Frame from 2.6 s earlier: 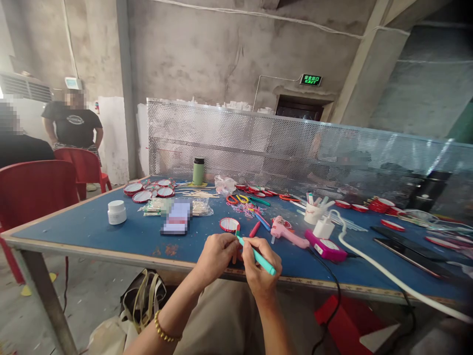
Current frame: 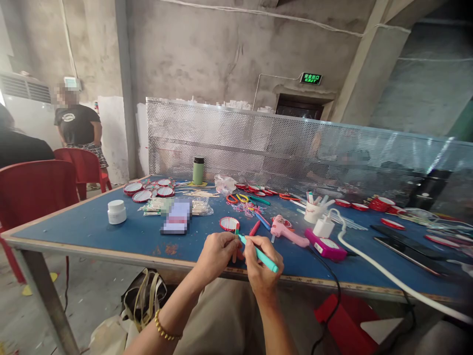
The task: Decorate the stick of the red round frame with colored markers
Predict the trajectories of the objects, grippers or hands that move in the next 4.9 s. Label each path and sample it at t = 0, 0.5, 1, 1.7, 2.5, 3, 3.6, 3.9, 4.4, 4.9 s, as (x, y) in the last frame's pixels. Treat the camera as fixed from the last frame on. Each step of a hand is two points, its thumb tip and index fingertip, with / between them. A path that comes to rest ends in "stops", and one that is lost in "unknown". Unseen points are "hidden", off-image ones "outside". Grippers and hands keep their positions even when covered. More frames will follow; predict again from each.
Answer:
teal marker: (259, 253) (257, 254) (257, 254) (257, 253) (259, 255) (265, 252) (263, 252) (262, 251) (261, 251) (286, 244)
left hand: (239, 239)/(237, 258) (238, 240)/(235, 259) (239, 239)/(237, 258) (238, 240)/(235, 258) (239, 239)/(238, 257) (238, 232)/(241, 245) (239, 233)/(240, 246) (239, 237)/(241, 245) (239, 239)/(238, 249) (235, 239)/(237, 246)
right hand: (250, 240)/(246, 243) (248, 241)/(244, 243) (250, 240)/(245, 243) (248, 240)/(244, 243) (250, 240)/(246, 243) (256, 238)/(251, 240) (254, 239)/(249, 242) (253, 239)/(249, 242) (253, 239)/(248, 243) (277, 237)/(274, 229)

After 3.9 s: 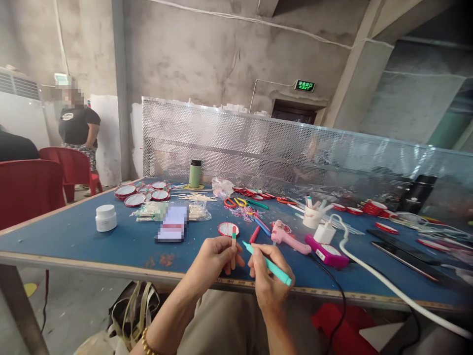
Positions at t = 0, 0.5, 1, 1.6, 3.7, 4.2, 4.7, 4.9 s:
teal marker: (268, 263) (268, 264) (294, 255) (268, 229) (255, 228) stops
right hand: (256, 249)/(251, 251) (255, 248)/(250, 252) (280, 245)/(277, 236) (269, 233)/(261, 221) (258, 216)/(261, 212) unknown

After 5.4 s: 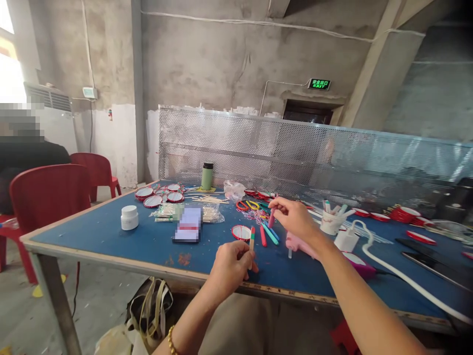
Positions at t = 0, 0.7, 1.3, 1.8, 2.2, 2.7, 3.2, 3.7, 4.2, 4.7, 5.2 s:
pink marker: (272, 215) (294, 254) (281, 257) (275, 260) stops
left hand: (253, 252)/(254, 265) (255, 250)/(256, 248) (255, 246)/(253, 261) stops
right hand: (276, 211)/(270, 210) (279, 238)/(272, 237) (266, 242)/(261, 241) (262, 245)/(256, 250) stops

